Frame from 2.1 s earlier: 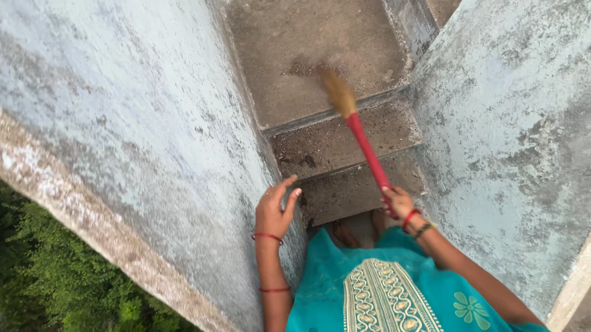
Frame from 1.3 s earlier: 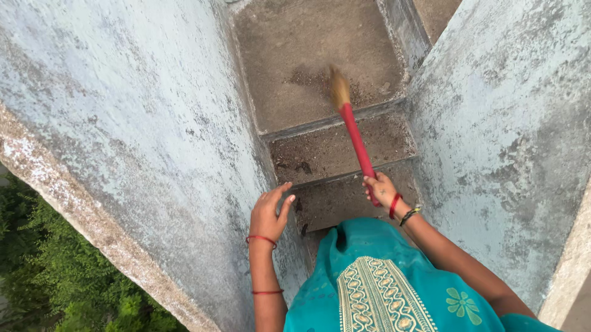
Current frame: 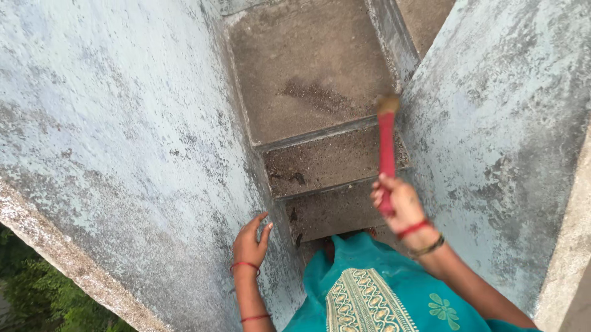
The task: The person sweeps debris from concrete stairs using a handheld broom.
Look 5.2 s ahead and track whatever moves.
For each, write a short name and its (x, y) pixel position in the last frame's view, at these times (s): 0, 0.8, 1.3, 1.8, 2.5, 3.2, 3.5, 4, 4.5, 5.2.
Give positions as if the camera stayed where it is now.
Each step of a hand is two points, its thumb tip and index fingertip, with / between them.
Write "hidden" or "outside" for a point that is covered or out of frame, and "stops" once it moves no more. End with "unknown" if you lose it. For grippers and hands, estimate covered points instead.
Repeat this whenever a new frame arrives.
grass broom with red handle: (387, 148) (398, 186) (402, 138) (406, 143) (388, 175) (404, 128) (357, 123) (367, 71) (370, 4) (341, 114)
left hand: (270, 224)/(265, 214) (284, 216)/(279, 205) (303, 206)/(293, 191) (314, 208)/(305, 192) (307, 220)/(298, 205) (309, 223)/(299, 208) (308, 220)/(298, 206) (202, 247)/(202, 237) (155, 284)/(117, 318) (161, 255)/(104, 290)
right hand: (384, 176)/(383, 182) (416, 223)/(409, 225) (415, 197)/(427, 179) (441, 223)/(445, 202) (449, 250)/(443, 228) (425, 193)/(434, 176) (398, 170)/(401, 154) (391, 119)/(397, 105) (377, 27)/(382, 20) (405, 156)/(401, 137)

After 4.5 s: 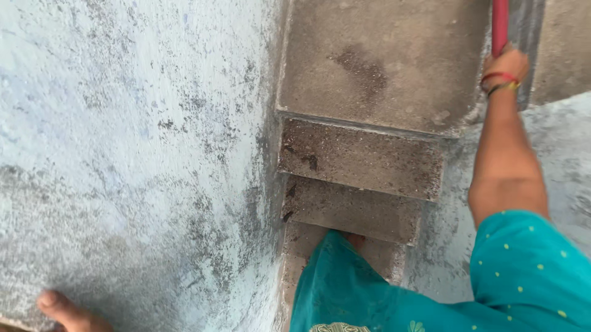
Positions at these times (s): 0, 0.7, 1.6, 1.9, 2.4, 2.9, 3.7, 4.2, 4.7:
grass broom with red handle: (500, 18) (388, 137) (400, 160) (402, 214) (373, 89) (364, 157) (288, 157) (284, 184) (303, 171)
left hand: (71, 274)/(3, 303) (72, 273)/outside (60, 284)/outside (64, 280)/outside (166, 298)/(118, 298) (290, 247)/(275, 207) (289, 254)/(279, 213) (279, 251)/(267, 214) (283, 232)/(274, 198)
right hand: (490, 54)/(501, 48) (435, 222)/(442, 199) (436, 241)/(443, 218) (432, 321)/(447, 302) (395, 166)/(405, 159) (400, 228)/(405, 203) (302, 231)/(316, 211) (304, 262)/(318, 238) (303, 247)/(320, 226)

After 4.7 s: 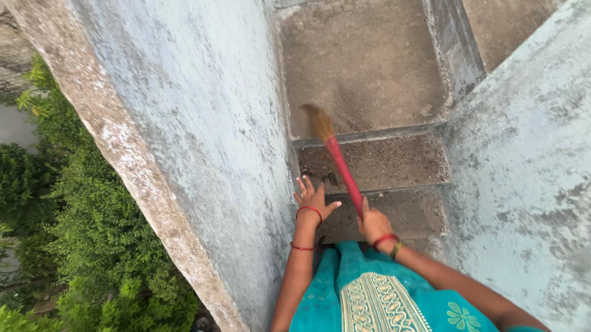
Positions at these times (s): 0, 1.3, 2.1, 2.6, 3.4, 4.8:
grass broom with red handle: (337, 157) (320, 136) (321, 155) (419, 212) (392, 191) (390, 164)
left hand: (341, 206)/(322, 184) (335, 185)/(319, 170) (339, 188)/(324, 171) (336, 181)/(321, 169) (332, 175)/(319, 165) (318, 174)/(306, 167)
right hand: (358, 219)/(366, 197) (335, 191)/(345, 178) (342, 211)/(351, 193) (414, 255)/(411, 254) (397, 256)/(410, 242) (390, 214)/(394, 208)

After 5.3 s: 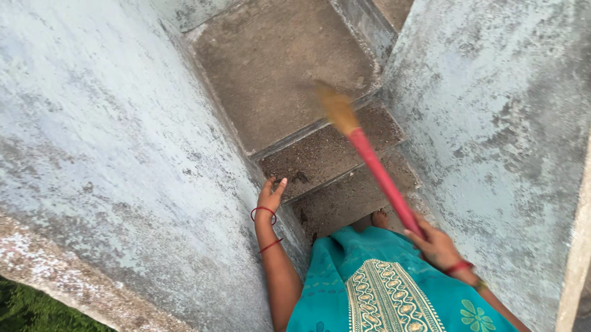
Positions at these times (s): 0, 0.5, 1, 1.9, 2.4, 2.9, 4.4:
grass broom with red handle: (369, 158) (285, 140) (273, 131) (261, 79) (228, 61) (232, 57) (233, 69)
left hand: (284, 180)/(273, 176) (286, 181)/(275, 179) (286, 187)/(278, 185) (287, 179)/(283, 177) (288, 180)/(282, 179) (288, 181)/(282, 180) (288, 186)/(283, 185)
right hand: (407, 234)/(413, 210) (324, 178)/(322, 160) (301, 173)/(306, 163) (275, 128)/(280, 114) (242, 98)/(245, 92) (247, 85)/(249, 81) (268, 93)/(268, 83)

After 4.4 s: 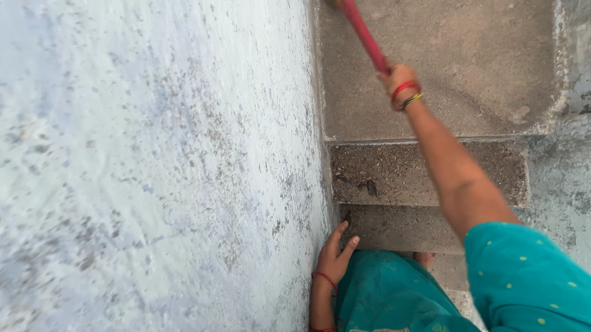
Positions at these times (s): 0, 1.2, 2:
grass broom with red handle: (354, 17) (381, 46) (388, 55)
left hand: (357, 237)/(345, 221) (348, 238)/(340, 223) (343, 240)/(336, 225)
right hand: (380, 77)/(386, 61) (364, 117)/(376, 103) (381, 136)/(395, 116)

